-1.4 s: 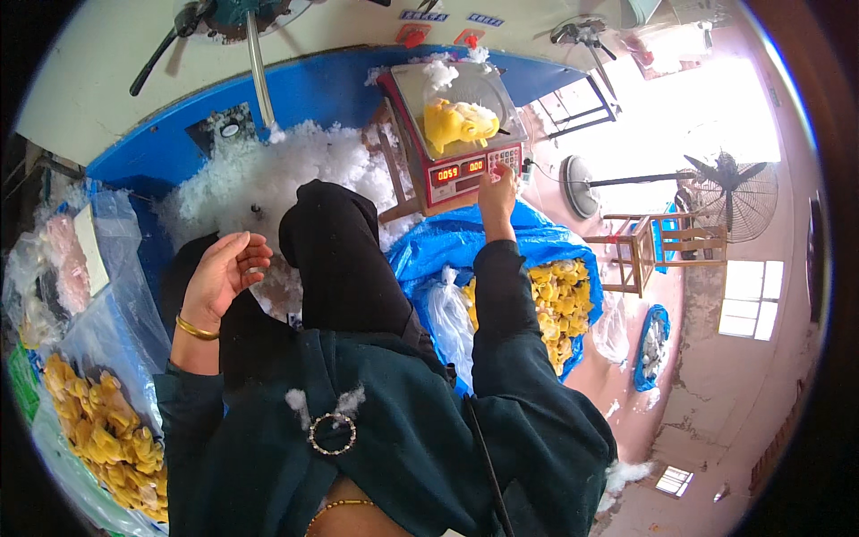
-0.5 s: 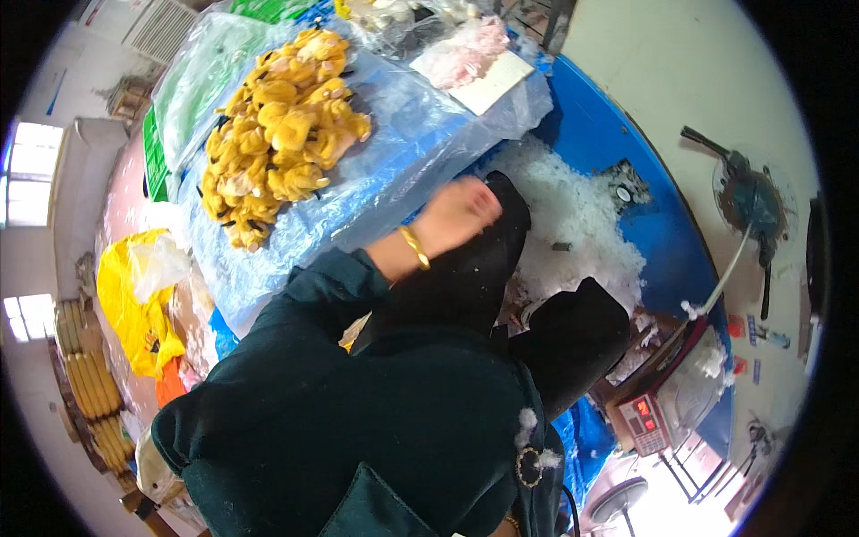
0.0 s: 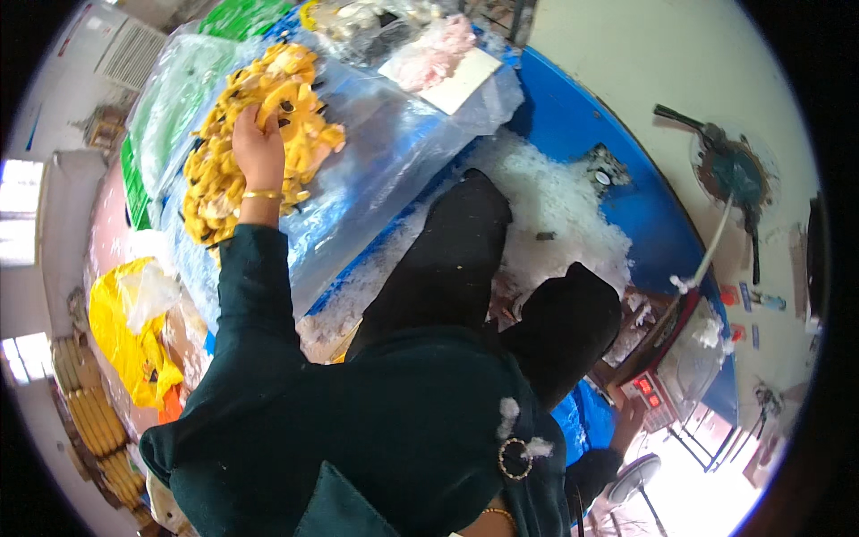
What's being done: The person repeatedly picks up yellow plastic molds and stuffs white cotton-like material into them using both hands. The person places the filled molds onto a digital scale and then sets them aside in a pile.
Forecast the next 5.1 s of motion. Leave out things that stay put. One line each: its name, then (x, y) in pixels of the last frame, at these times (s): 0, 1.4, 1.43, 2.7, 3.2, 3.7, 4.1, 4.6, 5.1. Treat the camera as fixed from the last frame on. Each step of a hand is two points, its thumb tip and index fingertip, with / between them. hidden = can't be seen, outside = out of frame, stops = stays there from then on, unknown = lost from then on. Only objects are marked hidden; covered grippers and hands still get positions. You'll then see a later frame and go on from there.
yellow plush toy shell: (283, 107) (624, 309) (634, 301) (676, 258) (658, 289) (674, 264) (668, 265) (673, 265) (657, 294)
left hand: (267, 115)/(256, 105) (624, 313)/(635, 307) (634, 303)/(645, 297) (715, 234)/(700, 221) (700, 269)/(685, 253) (698, 273)/(672, 252) (706, 272)/(671, 255) (669, 289)/(673, 259) (644, 312)/(650, 274)
right hand: (628, 401)/(630, 396) (651, 319)/(659, 316) (659, 315)/(667, 313) (686, 285)/(670, 280) (668, 277)/(671, 287) (683, 284)/(700, 289) (686, 272)/(678, 282) (714, 255)/(694, 252) (678, 291)/(670, 277)

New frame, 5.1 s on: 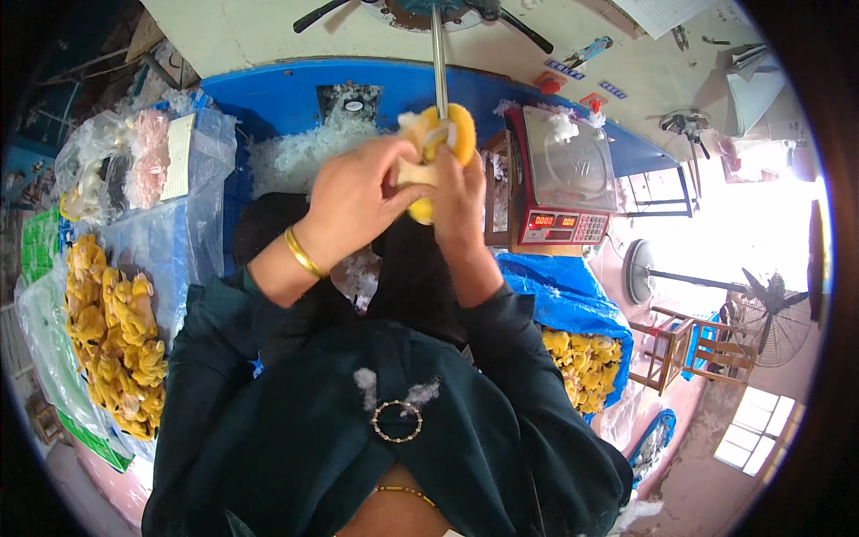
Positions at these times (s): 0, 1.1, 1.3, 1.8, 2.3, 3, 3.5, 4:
yellow plush toy shell: (435, 158) (429, 99) (429, 73) (423, 73) (421, 84) (429, 127) (424, 135) (416, 163)
left hand: (425, 189)/(399, 156) (448, 141)/(432, 144) (457, 91)/(457, 115) (435, 84)/(427, 90) (406, 82)/(406, 86) (445, 106)/(454, 106) (443, 114)/(450, 113) (436, 155)/(442, 140)
right hand: (446, 138)/(436, 132) (428, 67)/(423, 62) (430, 34)/(424, 37) (432, 31)/(422, 42) (453, 53)/(435, 57) (445, 59)/(422, 67) (448, 66)/(423, 76) (451, 107)/(431, 120)

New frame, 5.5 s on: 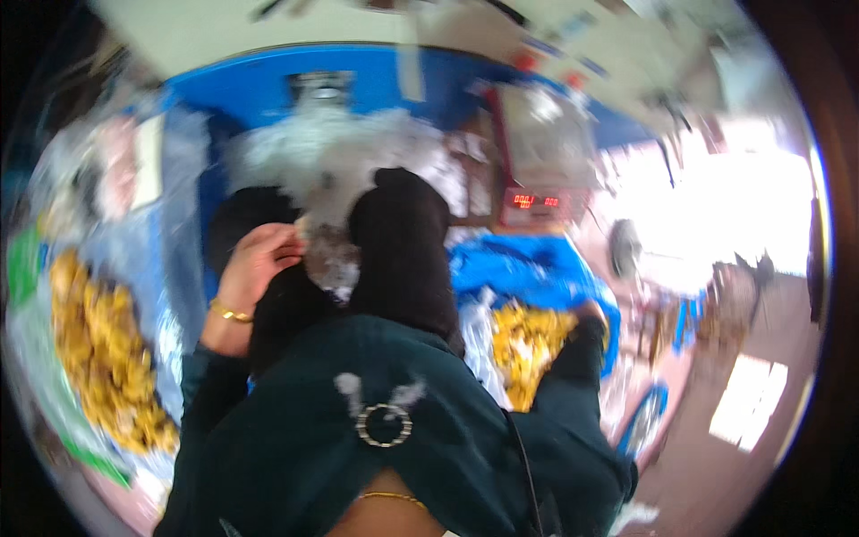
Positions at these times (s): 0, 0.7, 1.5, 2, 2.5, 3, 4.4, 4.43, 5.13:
yellow plush toy shell: hidden (116, 310) (303, 209) (385, 229) (408, 165) (406, 97) (429, 108) (425, 100) (414, 89)
left hand: (284, 227)/(296, 230) (124, 321)/(115, 329) (258, 217)/(255, 201) (361, 214)/(375, 207) (390, 181)/(392, 161) (384, 54)/(384, 47) (429, 79)/(396, 80) (431, 80)/(397, 84) (434, 108)/(385, 111)
right hand: (568, 304)/(578, 294) (351, 168)/(336, 143) (306, 174)/(300, 170) (376, 193)/(368, 188) (432, 155)/(442, 146) (417, 117)/(430, 111) (443, 92)/(438, 79) (440, 88)/(438, 74) (462, 27)/(441, 48)

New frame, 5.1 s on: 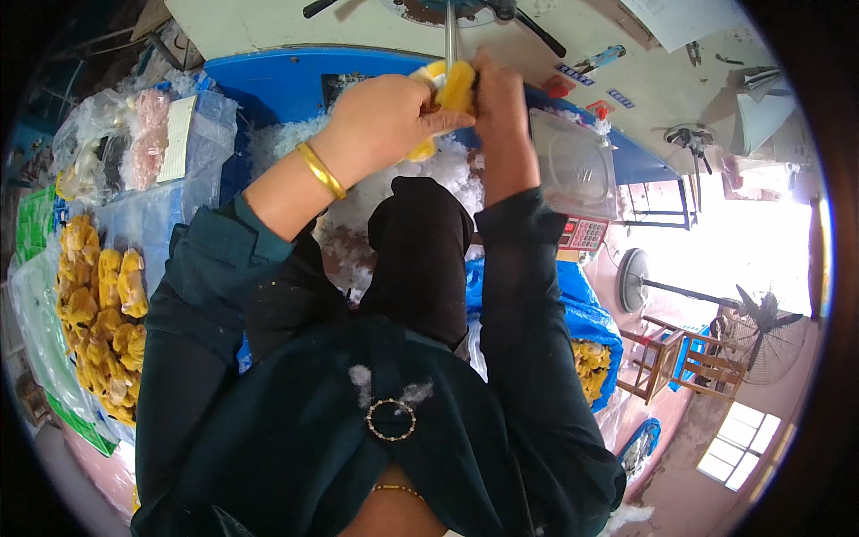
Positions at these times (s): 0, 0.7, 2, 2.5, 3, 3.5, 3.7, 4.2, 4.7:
yellow plush toy shell: (444, 102) (444, 113) (443, 133) (429, 122) (436, 76) (439, 75) (431, 107) (427, 104) (435, 111)
left hand: (463, 122)/(416, 121) (447, 137)/(424, 116) (439, 155)/(424, 167) (434, 161)/(424, 155) (431, 119)/(424, 112) (459, 95)/(463, 104) (447, 136)/(449, 135) (416, 100)/(415, 107) (410, 114)/(415, 111)
right hand: (494, 45)/(473, 64) (470, 65)/(469, 81) (482, 95)/(443, 88) (433, 97)/(415, 93) (431, 49)/(422, 44) (451, 38)/(432, 40) (458, 67)/(436, 68) (477, 59)/(454, 59) (484, 67)/(464, 71)

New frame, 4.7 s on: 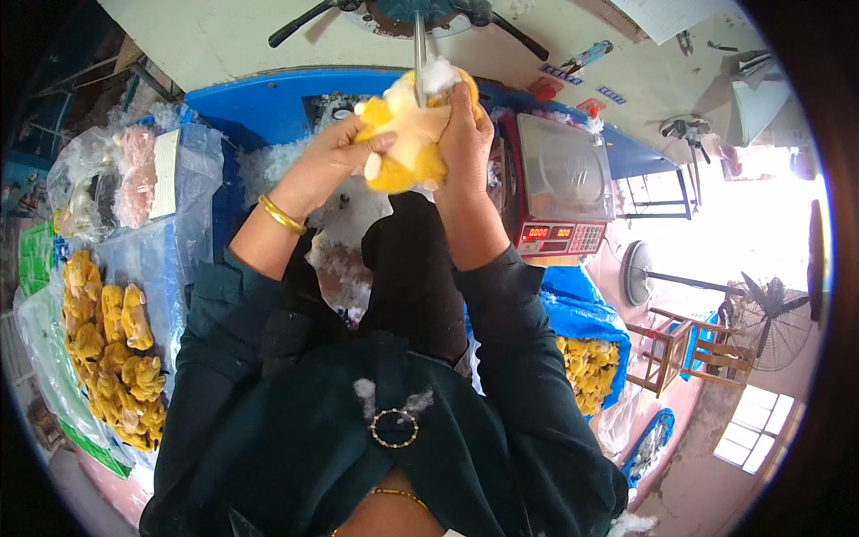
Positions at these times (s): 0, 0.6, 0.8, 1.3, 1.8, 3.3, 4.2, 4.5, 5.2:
yellow plush toy shell: (413, 132) (414, 164) (425, 118) (419, 152) (414, 162) hidden hidden hidden hidden
yellow plush toy shell: (136, 315) (136, 315) (136, 315) (136, 315) (136, 315) (309, 202) (382, 244) (413, 185) (425, 153)
left hand: (387, 138)/(394, 132) (420, 148)/(434, 141) (435, 83)/(446, 100) (432, 122)/(442, 113) (433, 149)/(442, 139) (304, 217)/(290, 194) (376, 248)/(380, 231) (393, 189)/(394, 176) (395, 127)/(405, 111)
right hand: (461, 81)/(441, 86) (434, 93)/(405, 92) (452, 55)/(410, 63) (440, 85)/(405, 81) (440, 94)/(407, 99) (342, 241)/(331, 235) (416, 229)/(418, 218) (444, 166)/(456, 159) (450, 162)/(464, 160)

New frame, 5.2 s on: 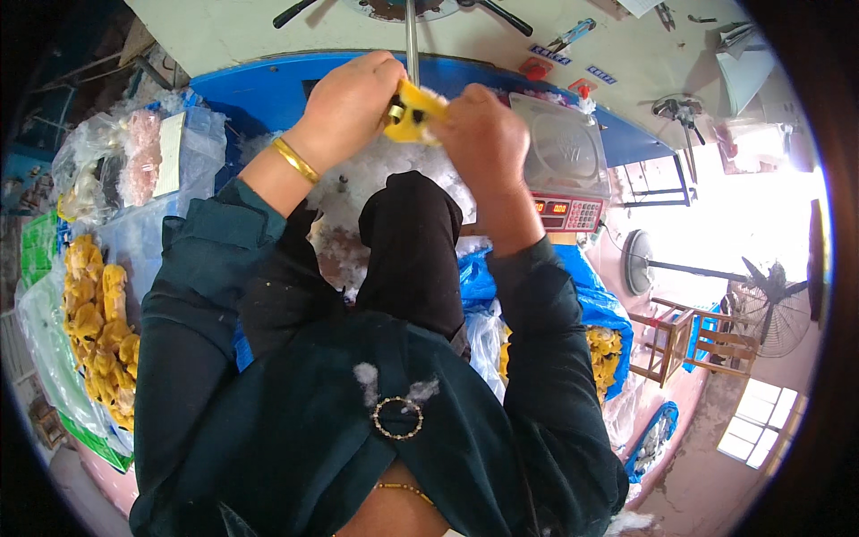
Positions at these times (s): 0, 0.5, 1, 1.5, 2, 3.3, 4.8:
yellow plush toy shell: (415, 114) (406, 84) (392, 95) (412, 136) (408, 100) (388, 153) (407, 54)
left hand: (387, 95)/(396, 79) (413, 56)/(381, 62) (426, 45)/(406, 47) (428, 89)/(401, 89) (431, 84)/(393, 98) (403, 176)/(375, 135) (433, 89)/(434, 108)
right hand: (441, 128)/(453, 126) (396, 106)/(424, 108) (408, 100)/(416, 110) (427, 131)/(436, 122) (402, 133)/(422, 142) (431, 127)/(416, 117) (420, 32)/(417, 34)

